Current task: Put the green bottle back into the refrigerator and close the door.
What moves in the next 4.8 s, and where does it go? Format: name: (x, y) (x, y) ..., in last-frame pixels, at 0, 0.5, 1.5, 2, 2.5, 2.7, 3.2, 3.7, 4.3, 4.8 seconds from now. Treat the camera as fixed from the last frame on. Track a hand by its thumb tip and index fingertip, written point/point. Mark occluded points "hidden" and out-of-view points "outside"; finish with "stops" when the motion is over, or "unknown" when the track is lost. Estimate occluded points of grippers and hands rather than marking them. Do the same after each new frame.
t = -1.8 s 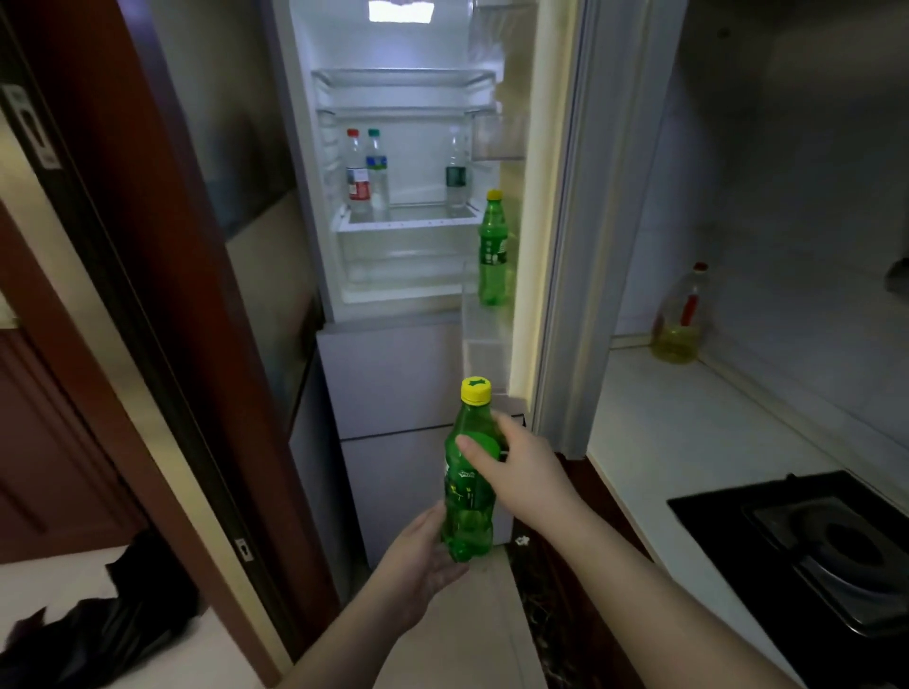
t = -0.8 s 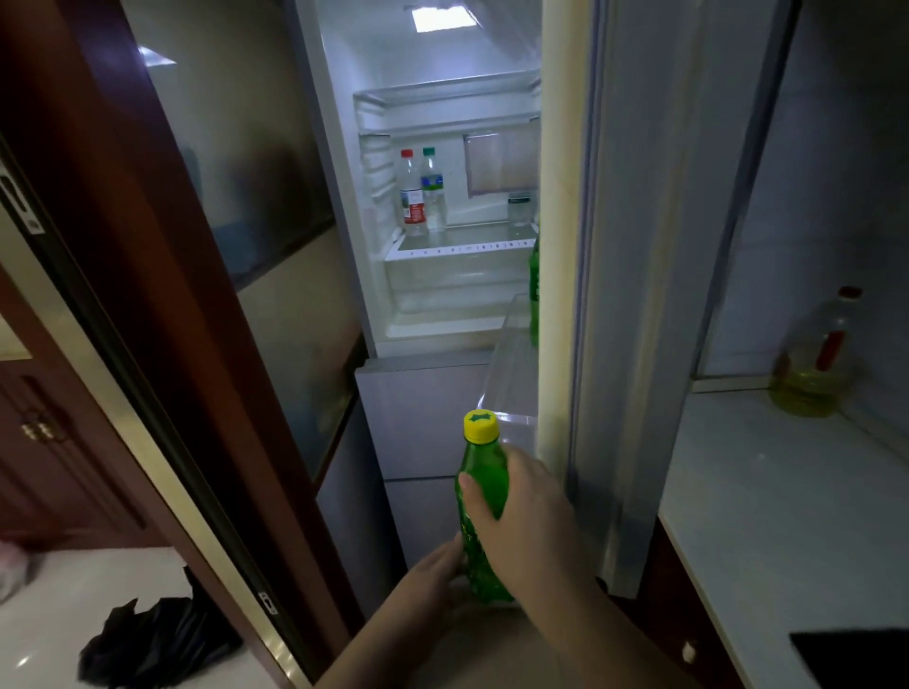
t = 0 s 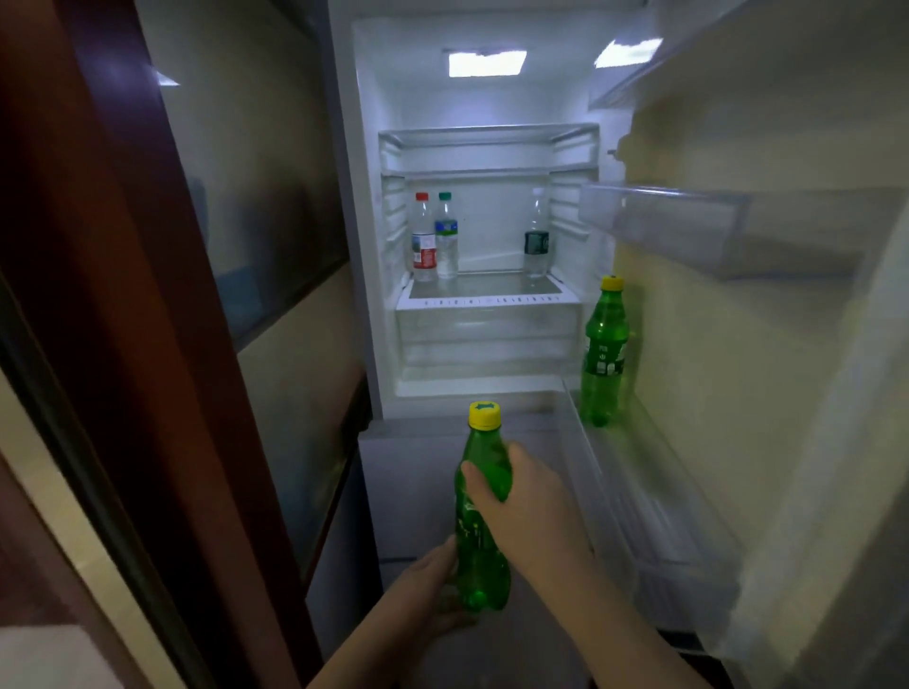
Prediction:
green soda bottle with yellow cap: (483, 509) (461, 411) (496, 330) (518, 326) (503, 278) (492, 257) (486, 245) (486, 242) (476, 241) (477, 243)
left hand: (465, 526)/(483, 550) (446, 437)/(465, 454) (486, 368)/(490, 363) (509, 360)/(517, 366) (497, 319)/(494, 314) (488, 296)/(480, 291) (480, 279)/(470, 271) (480, 274)/(471, 265) (485, 279)/(476, 274) (475, 274)/(465, 260)
right hand: (464, 462)/(484, 462) (450, 363)/(465, 363) (495, 296)/(503, 294) (512, 288)/(526, 283) (499, 236)/(514, 241) (491, 216)/(506, 224) (491, 204)/(506, 215) (489, 209)/(499, 219) (475, 214)/(486, 220) (480, 254)/(490, 268)

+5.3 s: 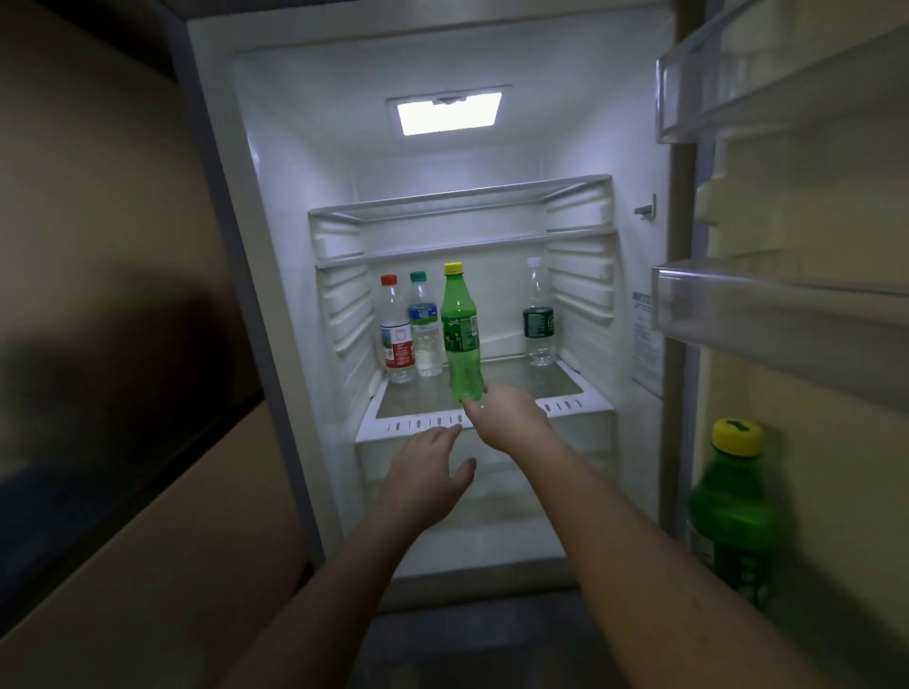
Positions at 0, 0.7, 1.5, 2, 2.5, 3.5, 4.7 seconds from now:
upper refrigerator door: (802, 355) (802, 355) (802, 355) (802, 355) outside (557, 409) (479, 315)
left hand: (473, 454)/(457, 415) (460, 586)/(445, 501) outside unknown
right hand: (468, 397)/(483, 403) (475, 496)/(502, 453) outside unknown

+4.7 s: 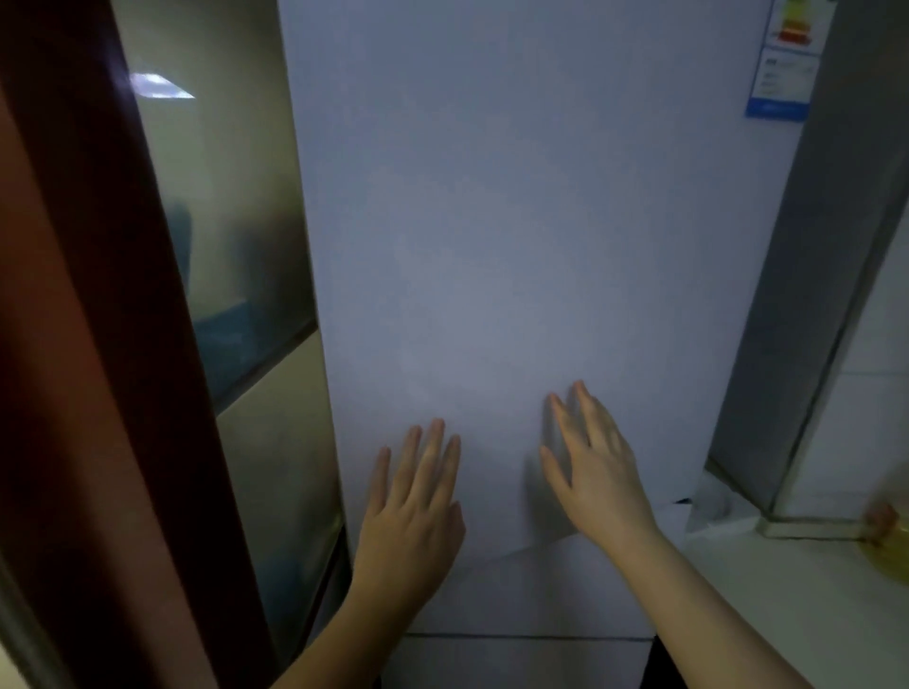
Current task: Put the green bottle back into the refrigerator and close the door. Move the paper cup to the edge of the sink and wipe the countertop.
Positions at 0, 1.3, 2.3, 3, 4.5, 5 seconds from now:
upper refrigerator door: (533, 256) (550, 270) (550, 270) (550, 270) hidden hidden
left hand: (451, 515)/(446, 445) (468, 466)/(444, 451) outside/(716, 622) unknown
right hand: (548, 448)/(557, 398) (517, 439)/(519, 430) outside/(821, 682) unknown

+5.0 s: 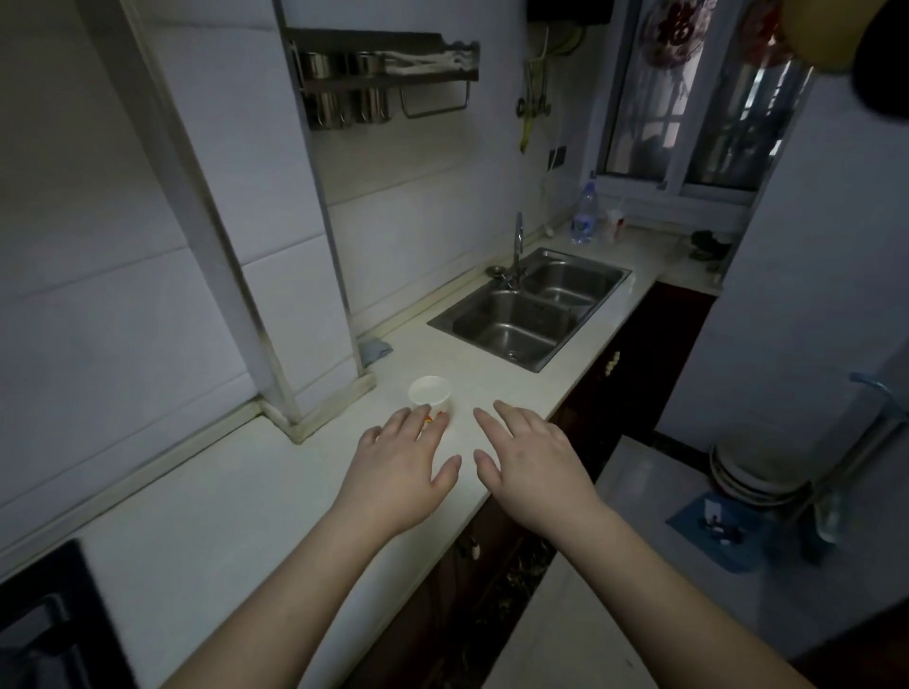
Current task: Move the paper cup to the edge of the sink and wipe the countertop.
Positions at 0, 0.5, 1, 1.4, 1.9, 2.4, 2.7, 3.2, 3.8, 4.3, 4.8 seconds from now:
white paper cup with red logo: (430, 398) (430, 398) (430, 398) (430, 398) (426, 400) (421, 409) (423, 407) (426, 386) (428, 386) (439, 366) (481, 319)
left hand: (460, 451)/(448, 404) (451, 402)/(438, 371) (426, 381)/(407, 365) (434, 381)/(405, 380) (418, 426)/(411, 433) (422, 428)/(421, 436) (422, 433)/(425, 438) (410, 416)/(431, 410) (432, 392)/(438, 394) (441, 376)/(449, 379) (479, 324)/(484, 335)
right hand: (478, 450)/(477, 411) (457, 408)/(463, 387) (431, 378)/(434, 363) (435, 394)/(418, 357) (432, 410)/(409, 373) (424, 413)/(404, 388) (427, 411)/(407, 388) (430, 390)/(400, 357) (452, 380)/(418, 343) (462, 361)/(440, 331) (499, 312)/(486, 284)

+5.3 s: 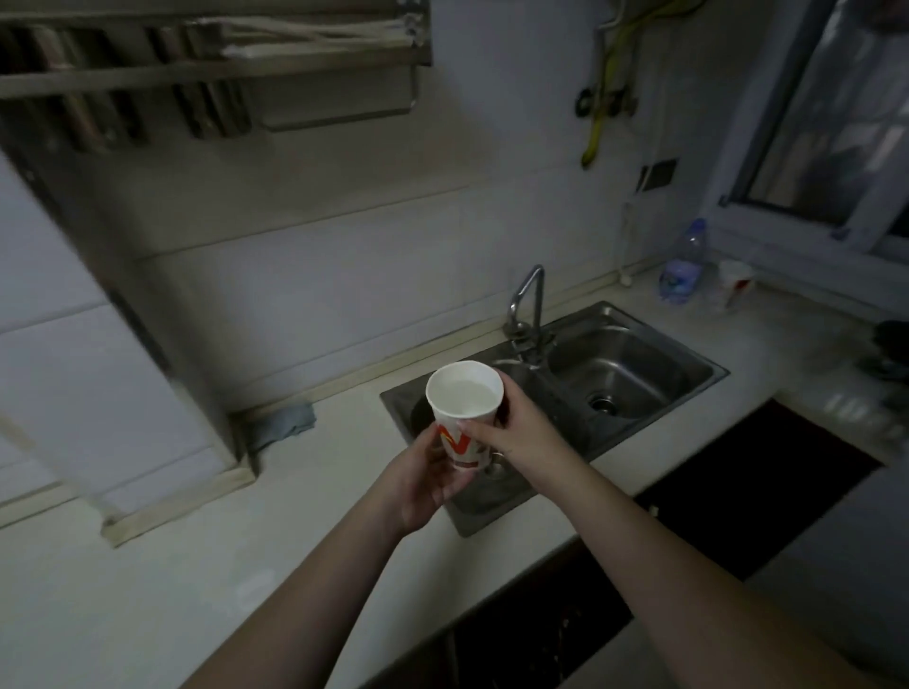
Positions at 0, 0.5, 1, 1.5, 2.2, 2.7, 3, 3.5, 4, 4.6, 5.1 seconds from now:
white paper cup with red logo: (464, 412) (641, 363) (712, 332) (711, 322) (720, 321) (713, 317) (704, 317) (693, 324) stops
left hand: (450, 420)/(469, 444) (634, 368)/(650, 391) (715, 331)/(725, 348) (701, 312)/(712, 332) (723, 308)/(732, 319) (709, 301)/(714, 319) (698, 305)/(705, 318) (691, 318)/(695, 316) (696, 319)/(691, 318) (661, 336)/(645, 330) (639, 351)/(598, 345)
right hand: (454, 424)/(472, 370) (657, 363)/(665, 322) (730, 327)/(740, 296) (720, 306)/(732, 286) (728, 304)/(739, 286) (725, 299)/(734, 282) (718, 300)/(729, 283) (705, 310)/(714, 291) (704, 318)/(713, 299) (692, 323)/(688, 327) (640, 352)/(629, 341)

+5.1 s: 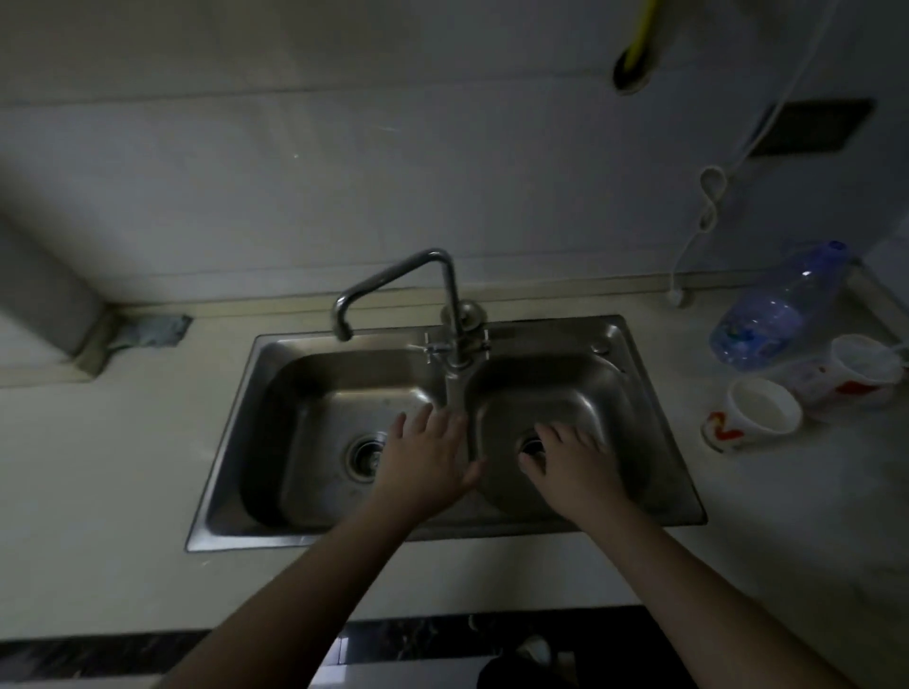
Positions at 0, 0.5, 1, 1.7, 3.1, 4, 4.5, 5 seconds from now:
blue-grey cloth: (149, 332) (149, 332) (149, 332) (149, 332) (149, 332) (149, 322) (145, 342) (114, 387)
left hand: (484, 458)/(464, 408) (254, 563)/(243, 496) (44, 616)/(26, 554) outside (37, 390)/(51, 354) (149, 340)/(152, 320) (140, 362)/(146, 337) (99, 414)/(113, 385)
right hand: (521, 448)/(536, 417) (316, 510)/(341, 464) (129, 547)/(154, 491) (39, 488)/(59, 449) (69, 383)/(90, 354) (156, 337)/(157, 313) (152, 359)/(158, 334) (123, 407)/(129, 375)

